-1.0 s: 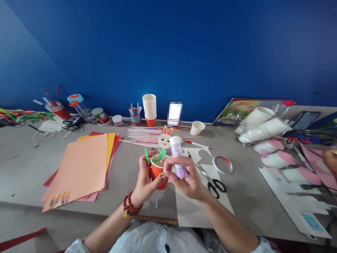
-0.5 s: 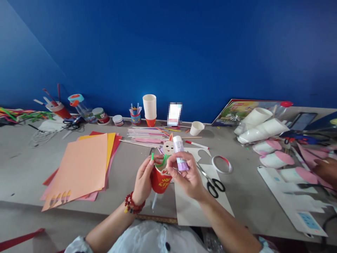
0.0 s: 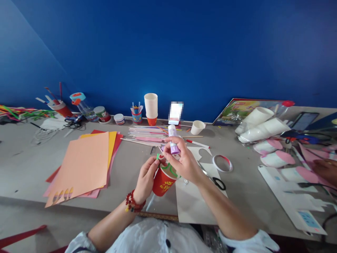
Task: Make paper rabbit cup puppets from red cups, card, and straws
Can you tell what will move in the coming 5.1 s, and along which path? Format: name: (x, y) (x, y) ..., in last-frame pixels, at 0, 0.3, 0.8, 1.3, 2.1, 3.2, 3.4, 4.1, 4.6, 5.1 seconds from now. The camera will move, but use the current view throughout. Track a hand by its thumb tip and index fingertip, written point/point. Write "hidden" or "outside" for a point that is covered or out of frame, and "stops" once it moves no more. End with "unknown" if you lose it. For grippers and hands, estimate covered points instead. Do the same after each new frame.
red cup rabbit puppet: (164, 180) (165, 181) (163, 181) (163, 180) (162, 182) (162, 175) (164, 174) (162, 170) (162, 167) (163, 166)
purple and white glue stick: (173, 139) (175, 137) (169, 140) (171, 139) (166, 141) (200, 154) (191, 159) stops
round paper paw with red heart: (161, 157) (163, 154) (159, 157) (159, 155) hidden (150, 150) (150, 150) (147, 149) (146, 147) (145, 154)
left hand: (158, 161)/(163, 160) (160, 160)/(164, 165) (159, 160)/(163, 160) (157, 160)/(161, 158) (157, 160)/(162, 157) (151, 156)/(155, 161) (151, 155)/(155, 160) (146, 152)/(153, 159) (145, 149)/(153, 157) (157, 163)/(150, 146)
right hand: (166, 153)/(164, 141) (168, 150)/(166, 138) (165, 152)/(161, 140) (164, 151)/(162, 141) (160, 155)/(156, 143) (178, 171)/(194, 151) (171, 176)/(187, 155) (167, 173)/(183, 154) (166, 174)/(182, 155) (169, 172)/(184, 154)

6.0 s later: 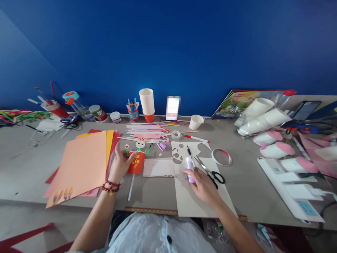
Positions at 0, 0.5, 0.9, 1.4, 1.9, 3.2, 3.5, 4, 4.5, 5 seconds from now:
purple and white glue stick: (190, 169) (188, 168) (192, 166) (187, 153) (184, 158) stops
round paper paw with red heart: (185, 177) (185, 176) (185, 175) (173, 167) (170, 163) stops
left hand: (135, 153)/(122, 142) (133, 154)/(123, 143) (146, 164)/(147, 156) (171, 168)/(170, 171) (166, 165)/(167, 168) (164, 169)/(168, 169) stops
right hand: (193, 179)/(183, 172) (193, 178)/(181, 172) (188, 174)/(184, 166) (177, 168)/(180, 155) (175, 167)/(172, 160) (175, 168)/(169, 160) (172, 168)/(169, 161) (173, 168)/(169, 161) stops

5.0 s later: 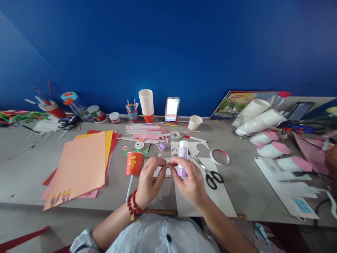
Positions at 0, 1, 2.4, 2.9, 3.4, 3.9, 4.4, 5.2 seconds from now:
purple and white glue stick: (183, 158) (185, 152) (187, 162) (186, 163) (187, 160) (185, 162) stops
right hand: (174, 167)/(172, 160) (175, 164)/(178, 153) (177, 169)/(175, 163) stops

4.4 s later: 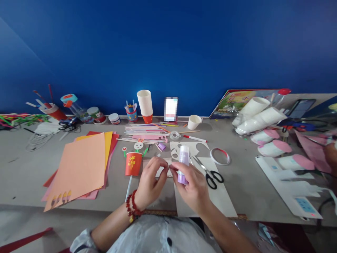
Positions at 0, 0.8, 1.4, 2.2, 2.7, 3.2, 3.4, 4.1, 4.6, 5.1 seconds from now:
purple and white glue stick: (184, 164) (183, 162) (199, 157) (190, 159) (191, 156) (184, 155) (186, 154) (183, 154) (186, 152) (185, 152)
round paper paw with red heart: (169, 166) (169, 166) (165, 165) (167, 169) (159, 167) (166, 170) (167, 168) (168, 169) (170, 163) (168, 163)
left hand: (165, 169)/(168, 171) (165, 170)/(168, 172) (161, 165)/(162, 169) (165, 169)/(164, 172) (161, 167)/(158, 169) (166, 172)/(163, 173) (166, 170)/(167, 176) (168, 171)/(166, 172) (144, 153)/(143, 150) (144, 152)/(143, 154)
right hand: (175, 171)/(171, 163) (176, 170)/(171, 162) (190, 166)/(188, 158) (180, 170)/(180, 161) (179, 166)/(182, 157) (173, 168)/(174, 161) (174, 166)/(178, 157) (173, 166)/(180, 154) (175, 162)/(182, 151) (174, 162)/(180, 152)

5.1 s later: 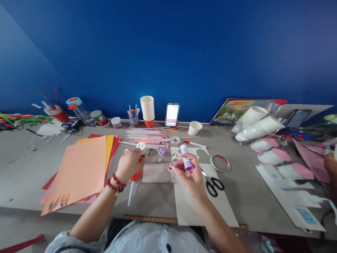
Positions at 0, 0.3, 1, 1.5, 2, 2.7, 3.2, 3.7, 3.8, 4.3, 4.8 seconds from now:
red cup rabbit puppet: (137, 170) (145, 176) (158, 185) (159, 184) (160, 185) (160, 184) (159, 184) (158, 184) (157, 184) (159, 184) (160, 186)
purple and white glue stick: (186, 157) (187, 155) (188, 153) (188, 153) (187, 152) (187, 152) (184, 152) (182, 151) stops
round paper paw with red heart: (126, 151) (124, 158) (138, 164) stops
left hand: (146, 156)/(144, 158) (155, 163)/(154, 162) (169, 170)/(167, 168) (170, 170)/(168, 167) (170, 170)/(168, 168) (170, 170)/(167, 169) (169, 170)/(168, 167) (169, 170)/(167, 171) (169, 170)/(167, 171) (170, 172)/(168, 172) (171, 173)/(169, 174)
right hand: (175, 167)/(182, 158) (175, 168)/(184, 157) (175, 163)/(185, 152) (174, 162)/(184, 152) (172, 161)/(183, 151) (172, 162)/(181, 150) (171, 163)/(176, 150) (170, 166)/(174, 153) (170, 166)/(174, 153) (171, 167)/(174, 151) (172, 170)/(174, 152)

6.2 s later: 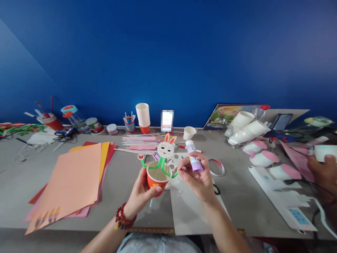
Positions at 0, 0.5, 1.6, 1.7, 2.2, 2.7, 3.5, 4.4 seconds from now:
red cup rabbit puppet: (157, 179) (157, 179) (157, 182) (157, 182) (136, 172) (146, 158) (154, 154) (154, 161)
purple and white glue stick: (193, 155) (192, 157) (190, 156) (191, 156) (208, 169) (175, 170) (166, 162) (171, 164)
round paper paw with red heart: (141, 157) (140, 159) (140, 158) (141, 157) (118, 153) (138, 142) (146, 140) (146, 143)
round paper paw with red heart: (182, 169) (182, 171) (179, 165) (178, 165) (151, 152) (162, 142) (169, 143) (170, 145)
purple glue stick cap: (158, 158) (158, 158) (158, 158) (158, 158) (158, 158) (158, 158) (161, 160) (166, 161)
left hand: (160, 187)/(155, 166) (161, 188)/(155, 166) (158, 183)/(155, 169) (158, 183)/(155, 169) (135, 170)/(137, 163) (146, 151)/(150, 152) (155, 147)/(159, 152) (153, 155)/(159, 155)
right hand: (182, 172)/(191, 157) (181, 172)/(189, 158) (178, 167)/(187, 155) (178, 168)/(187, 155) (212, 173)/(201, 167) (178, 173)/(173, 158) (172, 166)/(170, 163) (171, 167)/(170, 161)

